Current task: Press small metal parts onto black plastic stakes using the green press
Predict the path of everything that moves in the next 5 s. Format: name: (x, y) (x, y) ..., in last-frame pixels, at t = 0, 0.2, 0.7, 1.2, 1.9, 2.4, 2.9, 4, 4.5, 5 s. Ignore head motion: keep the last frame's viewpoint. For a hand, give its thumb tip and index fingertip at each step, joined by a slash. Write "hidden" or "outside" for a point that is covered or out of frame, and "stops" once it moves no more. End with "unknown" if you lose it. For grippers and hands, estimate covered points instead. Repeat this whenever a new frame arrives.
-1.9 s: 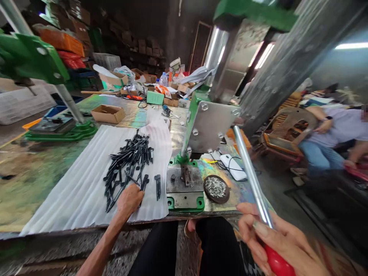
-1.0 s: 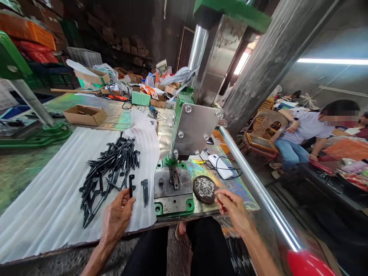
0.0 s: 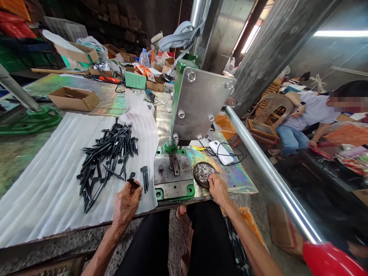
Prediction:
steel press lever with red knob: (279, 188) (279, 188) (279, 188) (279, 188) (279, 188) (279, 188) (279, 188) (279, 188) (279, 188) (252, 177)
black plastic stake: (133, 185) (133, 183) (130, 180) (164, 188) (170, 195) (166, 199) (164, 176) (168, 157) (173, 158) (178, 157)
left hand: (142, 186)/(140, 186) (143, 185)/(139, 184) (147, 182)/(140, 180) (178, 191)/(173, 189) (179, 195)/(179, 195) (179, 197)/(176, 195) (174, 178)/(172, 176) (172, 163)/(172, 161) (173, 163)/(177, 160) (175, 164)/(178, 160)
right hand: (211, 179)/(208, 180) (210, 177)/(210, 180) (211, 173)/(213, 178) (192, 189)/(192, 197) (189, 194)/(188, 199) (187, 194)/(185, 198) (178, 183)/(176, 184) (201, 191)/(200, 186) (234, 188)/(229, 180) unknown

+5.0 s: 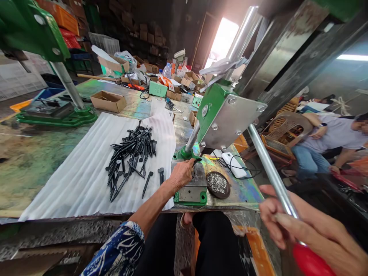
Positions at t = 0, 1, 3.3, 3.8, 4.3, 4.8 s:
steel press lever with red knob: (276, 187) (245, 175) hidden hidden hidden (301, 194)
black plastic stake: (194, 162) (195, 161) (159, 179) stops
black plastic stake: (147, 184) (147, 184) (147, 184) (150, 178) (149, 178) (154, 175)
left hand: (191, 169)/(194, 165) (191, 168)/(194, 165) (158, 185)/(157, 180) (151, 182)/(151, 178) (143, 184)/(144, 180) (152, 180)/(150, 178)

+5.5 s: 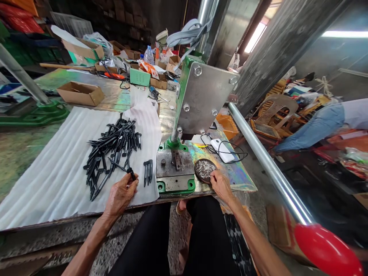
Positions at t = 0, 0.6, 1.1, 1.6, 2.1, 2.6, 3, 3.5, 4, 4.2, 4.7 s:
black plastic stake: (132, 176) (130, 177) (127, 177) (163, 184) (167, 189) (162, 187) (164, 181) (168, 152) (170, 151) (171, 151) (176, 151)
left hand: (139, 180)/(138, 177) (139, 180)/(136, 180) (139, 176)/(134, 177) (172, 182)/(167, 185) (176, 187)/(175, 191) (175, 188)/(171, 188) (173, 181)/(171, 183) (175, 156)/(172, 157) (175, 155)/(174, 154) (175, 155)/(175, 154) (176, 157)/(178, 155)
right hand: (212, 176)/(210, 177) (212, 175)/(210, 177) (214, 175)/(213, 178) (192, 188)/(194, 195) (185, 196)/(187, 204) (181, 195)/(186, 202) (177, 187)/(180, 193) (201, 179)/(198, 172) (255, 171)/(243, 169) (253, 172)/(246, 170) (277, 170)/(248, 168)

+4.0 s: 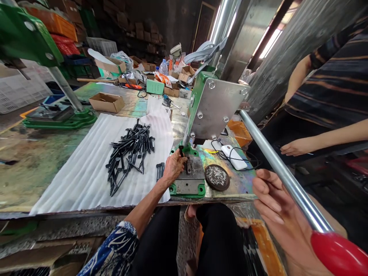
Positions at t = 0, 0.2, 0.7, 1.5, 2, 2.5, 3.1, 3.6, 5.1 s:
steel press lever with red knob: (289, 180) (289, 180) (289, 180) (246, 172) (238, 166) (236, 163) (266, 177) (262, 177) (260, 172)
black plastic stake: (182, 154) (183, 154) (187, 155) (191, 154) (191, 155) (190, 153) (191, 154) (188, 154) (157, 176)
left hand: (187, 159)/(186, 157) (187, 158)/(187, 157) (187, 160)/(190, 158) (189, 161)/(192, 157) (189, 161)/(191, 157) (187, 159)/(190, 154) (187, 160)/(190, 155) (188, 160)/(189, 157) (143, 169)/(142, 169)
right hand: (269, 177)/(256, 174) (267, 178)/(259, 175) (291, 176)/(261, 173) (235, 183)/(234, 181) (225, 178)/(227, 177) (223, 176)/(224, 175) (256, 188)/(253, 195) (252, 192)/(244, 184) (254, 193)/(245, 184)

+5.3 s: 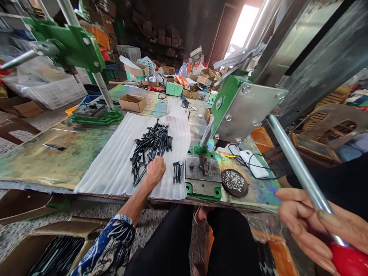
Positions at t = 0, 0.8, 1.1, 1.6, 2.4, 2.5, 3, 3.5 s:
steel press lever with red knob: (309, 184) (328, 188) stops
black plastic stake: (160, 156) (167, 165) (168, 168) (167, 168) (182, 178) (195, 185) (201, 193) (200, 194)
left hand: (164, 165)/(162, 165) (172, 171)/(169, 172) (173, 173)/(171, 174) (172, 173)/(170, 173) (196, 183)/(191, 183) (205, 189)/(201, 189) (211, 197)/(210, 199) (209, 198)/(207, 198)
right hand: (318, 190)/(278, 196) (242, 190)/(239, 190) (240, 189)/(237, 189) (240, 187)/(237, 189) (235, 192)/(235, 198) (231, 196)/(232, 203) (227, 211)/(227, 219) (222, 210)/(225, 220)

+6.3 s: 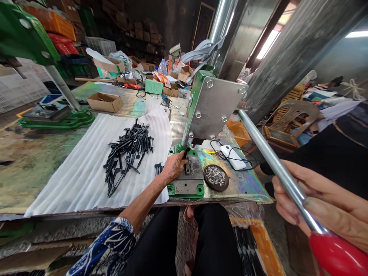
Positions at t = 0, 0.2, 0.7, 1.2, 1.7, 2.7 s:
steel press lever with red knob: (286, 179) (271, 177) (247, 172) (238, 166) (237, 163) (251, 173)
black plastic stake: (186, 154) (188, 154) (190, 154) (191, 156) (190, 153) (158, 160)
left hand: (185, 161)/(188, 158) (186, 161)/(189, 159) (186, 161)/(189, 159) (188, 162)/(190, 160) (187, 161)/(190, 160) (162, 166)/(163, 166)

